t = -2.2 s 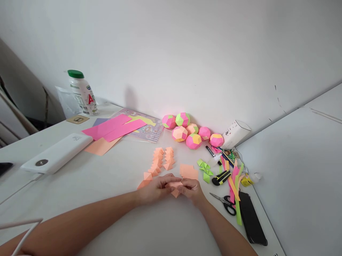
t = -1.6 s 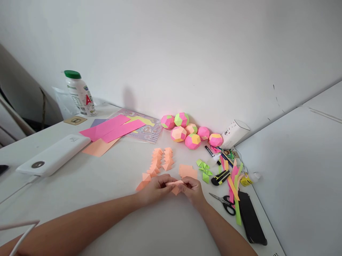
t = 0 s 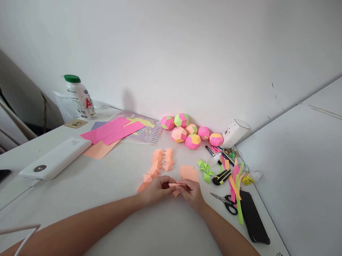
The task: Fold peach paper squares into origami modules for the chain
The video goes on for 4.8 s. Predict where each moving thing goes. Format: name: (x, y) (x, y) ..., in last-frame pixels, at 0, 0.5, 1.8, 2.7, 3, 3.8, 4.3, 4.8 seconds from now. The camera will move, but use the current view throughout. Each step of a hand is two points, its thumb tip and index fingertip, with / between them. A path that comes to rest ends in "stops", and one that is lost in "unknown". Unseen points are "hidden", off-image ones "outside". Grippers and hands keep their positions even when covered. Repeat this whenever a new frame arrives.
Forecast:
left hand: (178, 185)/(177, 189) (179, 184)/(176, 188) (174, 184)/(173, 186) (173, 188)/(170, 190) (175, 186)/(170, 189) (174, 177)/(171, 178) (174, 183)/(173, 181) (173, 187)/(178, 177)
right hand: (178, 187)/(176, 184) (178, 186)/(175, 185) (178, 186)/(175, 187) (181, 187)/(183, 189) (179, 186)/(179, 187) (182, 182)/(182, 185) (178, 186)/(179, 178) (177, 189)/(178, 187)

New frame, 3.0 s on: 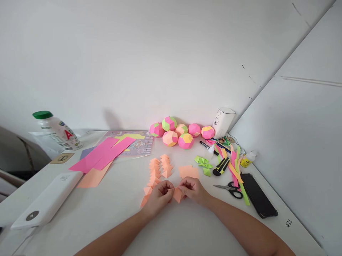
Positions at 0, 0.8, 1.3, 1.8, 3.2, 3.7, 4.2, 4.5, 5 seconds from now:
left hand: (175, 189)/(172, 193) (172, 181)/(170, 182) (174, 186)/(173, 185) (175, 190)/(177, 179) (177, 191)/(177, 200) (177, 192)/(176, 201) (178, 190)/(179, 196) (179, 189)/(179, 196) (177, 187)/(177, 190)
right hand: (180, 188)/(181, 188) (182, 182)/(183, 185) (179, 188)/(179, 180) (179, 191)/(180, 188) (180, 188)/(180, 189) (181, 187)/(181, 190) (184, 181)/(184, 186) (181, 188)/(179, 185) (180, 186)/(179, 189)

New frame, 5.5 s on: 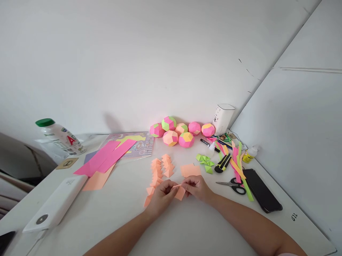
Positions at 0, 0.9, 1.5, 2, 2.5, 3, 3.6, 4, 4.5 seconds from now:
peach origami paper piece: (180, 191) (180, 196) (179, 196) (180, 199) (178, 194) (181, 193) (178, 189) stops
left hand: (178, 186)/(178, 191) (178, 189)/(176, 193) (175, 192)/(173, 195) (178, 194)/(175, 197) (176, 188)/(173, 193) (176, 188)/(172, 192) (175, 180)/(179, 188) (175, 181)/(180, 183) (176, 183)/(180, 181)
right hand: (182, 185)/(182, 188) (181, 188)/(181, 190) (185, 190)/(185, 190) (183, 192)/(182, 196) (184, 184)/(183, 185) (185, 185)/(188, 187) (183, 183)/(181, 182) stops

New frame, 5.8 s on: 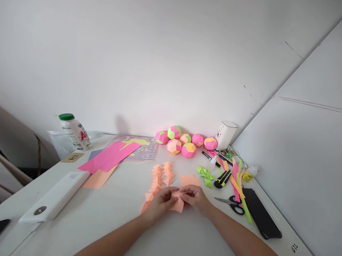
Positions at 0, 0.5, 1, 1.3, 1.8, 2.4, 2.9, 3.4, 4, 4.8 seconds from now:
peach origami paper piece: (177, 201) (177, 201) (177, 201) (177, 201) (178, 200) (178, 203) (178, 204) (178, 205) (177, 190) (179, 196)
left hand: (179, 196)/(180, 191) (178, 197)/(180, 192) (178, 196)/(180, 192) (177, 195)/(178, 192) (178, 194)/(179, 193) (178, 196)/(176, 201) (177, 197)/(176, 202) (178, 197)/(168, 205) (175, 190)/(170, 198) (178, 194)/(177, 193)
right hand: (182, 194)/(180, 192) (181, 196)/(179, 194) (181, 196)/(178, 193) (181, 196)/(177, 193) (180, 198)/(175, 194) (179, 198)/(176, 198) (180, 198)/(178, 201) (180, 197)/(181, 201) (180, 196)/(180, 197) (182, 194)/(181, 191)

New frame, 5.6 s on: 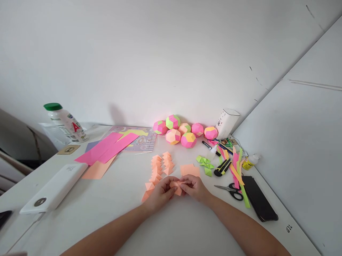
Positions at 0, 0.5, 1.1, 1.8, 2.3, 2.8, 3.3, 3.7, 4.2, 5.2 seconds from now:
left hand: (178, 185)/(179, 182) (178, 186)/(178, 181) (178, 186)/(180, 181) (177, 186)/(179, 182) (178, 184)/(177, 185) (178, 185)/(178, 190) (178, 186)/(177, 192) (179, 187)/(174, 193) (176, 182)/(175, 197) (176, 181)/(172, 191)
right hand: (180, 184)/(179, 182) (181, 185)/(182, 183) (180, 186)/(179, 184) (180, 186)/(179, 185) (178, 190)/(176, 186) (179, 188)/(178, 189) (179, 188)/(178, 189) (180, 188)/(181, 191) (185, 184)/(183, 185) (183, 187)/(180, 190)

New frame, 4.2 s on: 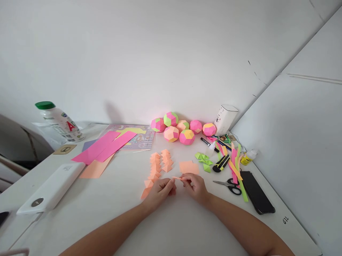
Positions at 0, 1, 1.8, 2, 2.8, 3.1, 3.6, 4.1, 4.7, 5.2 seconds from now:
left hand: (175, 179)/(174, 194) (175, 178)/(172, 188) (179, 184)/(177, 186) (175, 179)/(173, 179) (177, 181)/(176, 183) (176, 180)/(176, 176) (176, 177)/(174, 184) (176, 177)/(173, 184) (176, 177)/(173, 184) (176, 180)/(179, 183)
right hand: (184, 180)/(182, 182) (182, 184)/(179, 186) (180, 184)/(179, 185) (180, 182)/(179, 181) (181, 181)/(178, 179) (181, 181)/(178, 180) (183, 183)/(177, 182) (182, 184)/(176, 187) (182, 185)/(175, 187) (181, 183)/(178, 185)

